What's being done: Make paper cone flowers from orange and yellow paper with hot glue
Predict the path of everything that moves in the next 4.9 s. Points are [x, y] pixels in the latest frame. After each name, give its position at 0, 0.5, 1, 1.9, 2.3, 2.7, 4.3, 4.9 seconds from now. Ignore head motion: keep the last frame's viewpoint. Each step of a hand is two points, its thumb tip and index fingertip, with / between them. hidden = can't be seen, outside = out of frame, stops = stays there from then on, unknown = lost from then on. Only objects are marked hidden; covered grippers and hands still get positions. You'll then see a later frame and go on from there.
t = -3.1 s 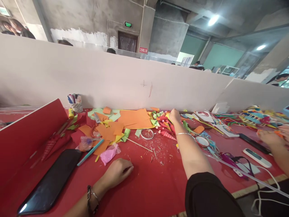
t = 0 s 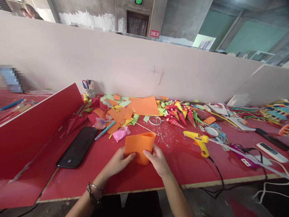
orange paper sheet: [139, 148] [138, 153] [139, 152] [136, 154] [135, 154] [134, 163] [140, 166] [131, 164]
left hand: [136, 153]/[138, 154] [137, 158]/[140, 158] [140, 162]/[140, 165] [136, 162]/[135, 175] [135, 161]/[136, 168] [131, 150]/[133, 151] [128, 154]/[124, 162] [117, 151]/[111, 159]
right hand: [145, 150]/[143, 143] [143, 149]/[141, 149] [142, 149]/[142, 150] [143, 147]/[141, 149] [146, 144]/[144, 154] [143, 147]/[143, 157] [137, 153]/[142, 157] [151, 147]/[151, 152]

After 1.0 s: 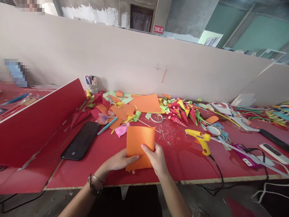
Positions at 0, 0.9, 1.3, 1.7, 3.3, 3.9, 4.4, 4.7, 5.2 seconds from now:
orange paper sheet: [140, 148] [137, 149] [136, 149] [135, 158] [141, 160] [133, 159] [134, 154] [132, 164] [143, 148]
left hand: [141, 157]/[141, 160] [137, 157]/[136, 169] [136, 155]/[137, 162] [132, 145]/[135, 146] [130, 148]/[125, 156] [119, 146]/[113, 153] unknown
right hand: [143, 145]/[143, 146] [145, 142]/[142, 144] [148, 140]/[145, 149] [144, 143]/[144, 152] [138, 149]/[143, 153] [152, 143]/[152, 148] [140, 142]/[142, 147] [137, 146]/[139, 149] [159, 135]/[158, 140]

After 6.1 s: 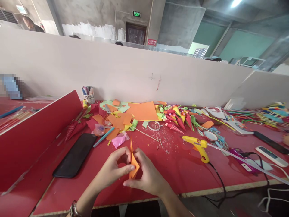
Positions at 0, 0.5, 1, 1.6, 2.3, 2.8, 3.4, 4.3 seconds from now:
orange paper sheet: [134, 161] [134, 159] [134, 162] [135, 163] [138, 168] [137, 171] [136, 167] [148, 155]
left hand: [135, 170]/[131, 162] [135, 172]/[131, 161] [134, 177]/[131, 161] [131, 168]/[133, 159] [125, 150]/[131, 137] [133, 141]/[128, 150] [130, 140]/[127, 148] [114, 143]/[113, 140]
right hand: [125, 185]/[130, 163] [126, 183]/[130, 165] [128, 187]/[133, 169] [136, 169]/[134, 169] [151, 154]/[147, 157] [162, 145]/[162, 153] [159, 146]/[158, 150] [152, 155]/[150, 155]

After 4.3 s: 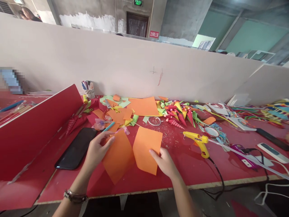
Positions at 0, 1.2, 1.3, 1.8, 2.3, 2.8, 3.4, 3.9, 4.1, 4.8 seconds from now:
orange paper sheet: [147, 149] [163, 140] [157, 141] [147, 154] [147, 165] [146, 161] [143, 162] stops
orange paper half sheet: [118, 156] [116, 150] [119, 155] [104, 153] stops
left hand: [114, 138]/[113, 135] [114, 144]/[115, 145] [119, 149]/[120, 148] [124, 154]/[128, 137] [141, 170]/[144, 151] [141, 168]/[142, 149] [140, 167]/[140, 148] [140, 170]/[139, 146] [141, 172]/[139, 147] [141, 175]/[141, 148]
right hand: [151, 149]/[149, 149] [169, 140]/[168, 136] [163, 144]/[165, 135] [163, 157]/[155, 150] [160, 164]/[154, 165] [154, 167]/[151, 170] [143, 159]/[147, 160] [141, 154]/[145, 157] stops

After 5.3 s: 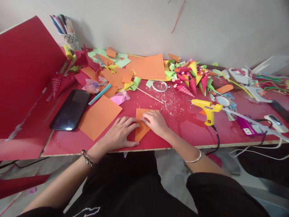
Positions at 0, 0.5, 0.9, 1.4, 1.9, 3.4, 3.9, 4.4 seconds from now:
left hand: [139, 143]/[140, 128] [136, 142]/[142, 129] [135, 143]/[142, 128] [135, 144]/[142, 128] [134, 145]/[142, 128] [135, 138]/[138, 133] [134, 131]/[127, 133] [123, 131]/[121, 132]
right hand: [141, 119]/[145, 121] [141, 118]/[146, 122] [144, 119]/[144, 117] [150, 148]/[143, 137] [159, 124]/[154, 118] [147, 135]/[143, 133] [143, 128]/[149, 130] [143, 128]/[148, 129]

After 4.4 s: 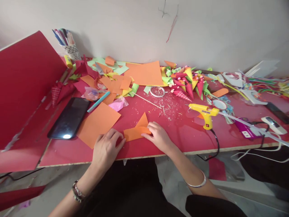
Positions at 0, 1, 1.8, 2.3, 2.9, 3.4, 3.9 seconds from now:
orange paper sheet: [139, 130] [139, 129] [139, 130] [141, 132] [147, 133] stops
left hand: [123, 138]/[121, 138] [125, 156]/[128, 143] [126, 156]/[128, 143] [135, 139]/[140, 130] [141, 131]/[143, 122] [142, 131]/[144, 120] [143, 131]/[144, 120]
right hand: [142, 134]/[148, 135] [136, 155]/[132, 141] [149, 137]/[145, 123] [149, 127]/[145, 131] [151, 125]/[149, 122] [152, 128]/[149, 125] [153, 135]/[151, 130]

